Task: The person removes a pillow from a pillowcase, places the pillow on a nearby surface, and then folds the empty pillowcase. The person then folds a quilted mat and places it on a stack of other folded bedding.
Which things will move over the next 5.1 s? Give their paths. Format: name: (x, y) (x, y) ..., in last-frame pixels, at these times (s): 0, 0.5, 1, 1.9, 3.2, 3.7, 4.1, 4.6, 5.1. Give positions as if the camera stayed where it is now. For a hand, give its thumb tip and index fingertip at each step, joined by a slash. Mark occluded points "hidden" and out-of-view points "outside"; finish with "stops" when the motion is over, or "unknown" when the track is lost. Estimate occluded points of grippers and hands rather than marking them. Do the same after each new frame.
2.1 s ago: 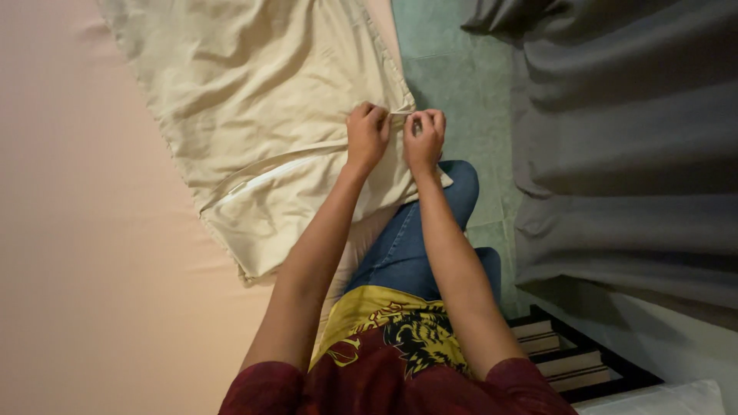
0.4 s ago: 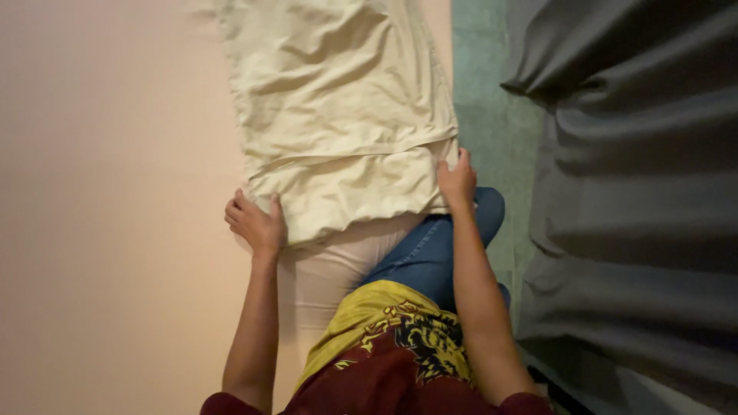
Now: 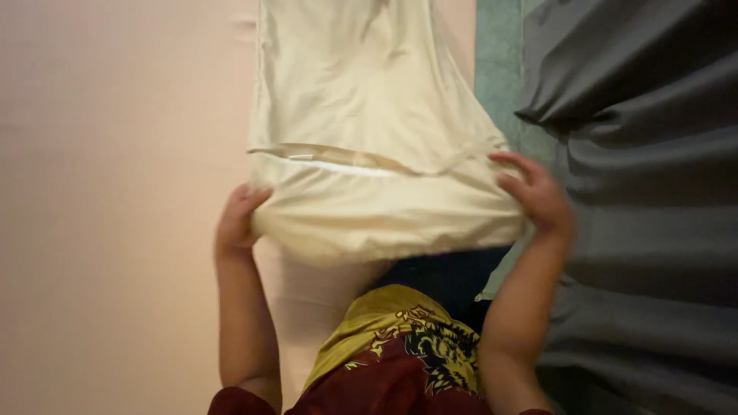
beige quilted pillowcase: (363, 133) (365, 160) (385, 54) (369, 154) (365, 144) (373, 216) (377, 197) (377, 181) (380, 170)
left hand: (273, 191)/(274, 187) (284, 183)/(292, 177) unknown
right hand: (498, 180)/(496, 156) (473, 194)/(461, 183) (621, 89)/(677, 42) (521, 199)/(517, 194) (534, 208)/(540, 217) (616, 263)/(621, 261) (557, 188)/(576, 185) (503, 125)/(510, 134) (449, 130)/(460, 110)

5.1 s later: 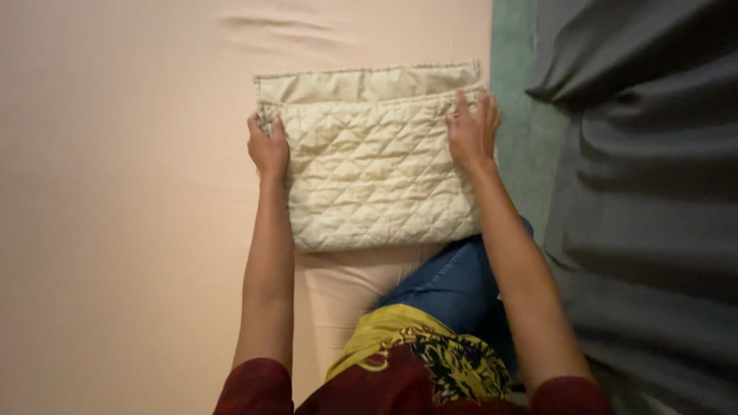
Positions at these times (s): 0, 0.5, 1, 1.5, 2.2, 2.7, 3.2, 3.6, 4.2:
beige quilted pillowcase: (375, 161) (366, 160) (364, 150) stops
left hand: (277, 123)/(258, 114) (285, 118)/(283, 102) (270, 85)/(270, 80) (271, 92)/(271, 81) (256, 88)/(245, 58) (265, 115)/(242, 101) (256, 130)/(238, 113) (349, 80)/(350, 70) (353, 68)/(352, 64)
right hand: (449, 118)/(461, 96) (434, 100)/(433, 87) (435, 72)/(439, 73) (426, 67)/(428, 68) (344, 112)/(356, 83) (345, 121)/(355, 91) (413, 123)/(427, 99) (411, 135)/(412, 112) (411, 134)/(414, 110)

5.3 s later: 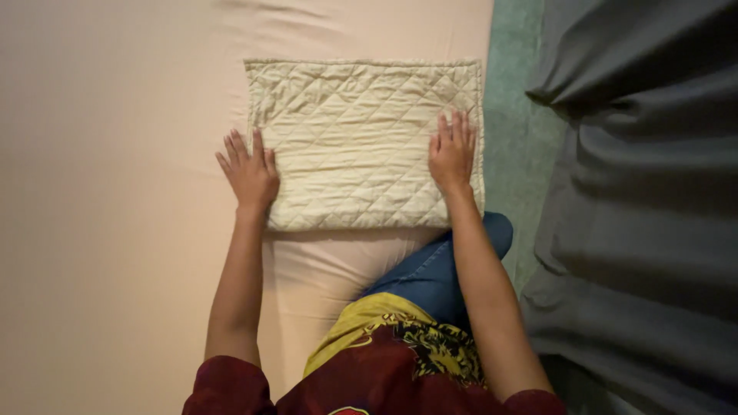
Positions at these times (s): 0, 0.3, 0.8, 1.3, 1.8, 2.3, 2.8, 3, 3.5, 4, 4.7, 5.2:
left hand: (273, 152)/(257, 131) (330, 167)/(316, 145) (298, 179)/(277, 160) (375, 141)/(360, 110) (317, 102)/(291, 75) (315, 105)/(292, 75) (312, 103)/(292, 74) (313, 102)/(292, 73) (313, 102)/(292, 73) (314, 104)/(293, 75) (308, 112)/(287, 89) (272, 215)/(248, 200)
right hand: (433, 136)/(439, 115) (383, 163)/(388, 143) (432, 175)/(453, 156) (437, 176)/(456, 159) (434, 176)/(449, 151) (326, 117)/(334, 90) (421, 88)/(442, 62) (423, 89)/(446, 62) (371, 96)/(387, 67) (420, 98)/(437, 72) (446, 182)/(462, 166) (468, 189)/(484, 182)

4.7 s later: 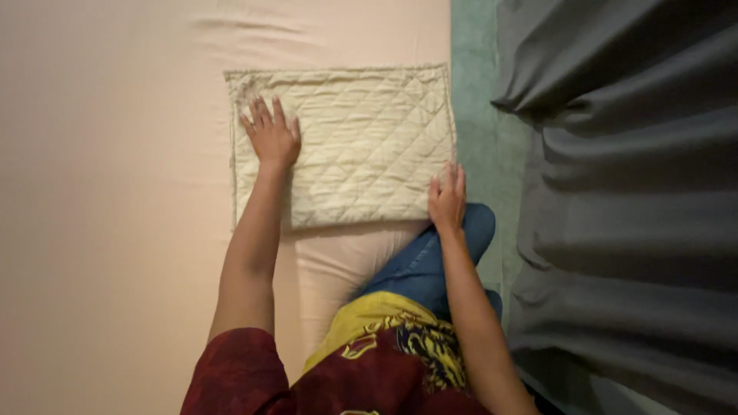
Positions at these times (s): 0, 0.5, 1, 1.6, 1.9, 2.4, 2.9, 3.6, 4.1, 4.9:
beige quilted pillowcase: (344, 148) (352, 153) (350, 150) (370, 205) (352, 178) (366, 197) (361, 204) (359, 208) (355, 207) (355, 203)
left hand: (297, 121)/(276, 100) (267, 221)/(242, 208) (244, 209)/(222, 192) (230, 252)/(243, 234) (226, 220)/(228, 211) (241, 191)/(242, 197) (247, 193)/(231, 182) (341, 200)/(323, 174) (301, 200)/(272, 180) (301, 195)/(270, 175)
right hand: (434, 179)/(447, 163) (455, 186)/(468, 178) (460, 175)/(482, 154) (542, 205)/(526, 202) (525, 189)/(499, 156) (479, 156)/(484, 159) (465, 162)/(470, 164) (362, 205)/(372, 174) (408, 175)/(418, 151) (386, 181)/(399, 159)

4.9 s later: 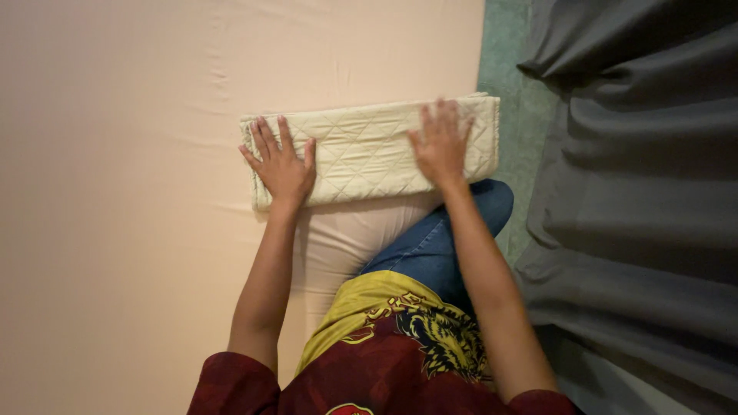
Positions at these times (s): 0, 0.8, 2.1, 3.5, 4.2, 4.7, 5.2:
beige quilted pillowcase: (371, 153) (376, 150) (330, 134) (375, 93) (389, 104) (392, 110) (392, 111)
left hand: (314, 142)/(280, 119) (250, 134)/(240, 140) (209, 135)/(199, 142) (430, 117)/(406, 79) (376, 139)/(344, 109) (375, 140)/(351, 112) (381, 113)/(350, 86)
right hand: (405, 131)/(421, 106) (475, 102)/(489, 105) (341, 129)/(346, 97) (418, 143)/(424, 125) (439, 125)/(468, 113) (442, 140)/(455, 138) (424, 92)/(447, 68)

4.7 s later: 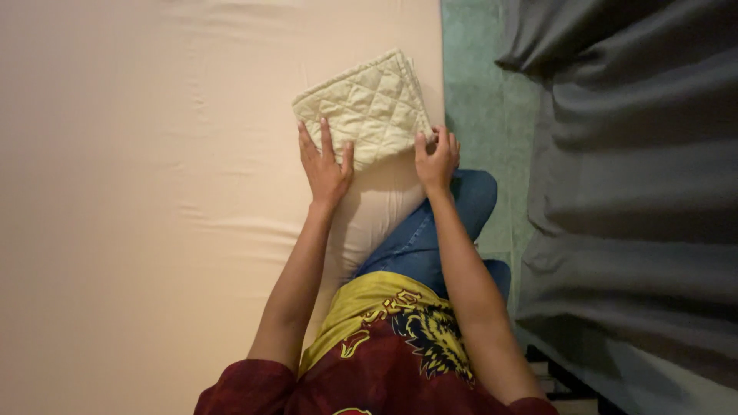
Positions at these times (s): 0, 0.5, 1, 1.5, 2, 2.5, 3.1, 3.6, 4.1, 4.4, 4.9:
beige quilted pillowcase: (364, 111) (363, 111) (365, 120) (367, 125) (415, 134) (565, 32) outside outside outside outside outside
left hand: (352, 142)/(324, 118) (354, 115)/(320, 93) (363, 124)/(330, 94) (338, 119)/(300, 112) (401, 108)/(378, 115) outside outside outside outside outside outside
right hand: (418, 134)/(431, 130) (390, 88)/(408, 62) (386, 103)/(414, 80) (399, 103)/(413, 96) (449, 110)/(445, 118) (621, 16)/(578, 25) outside outside outside outside outside

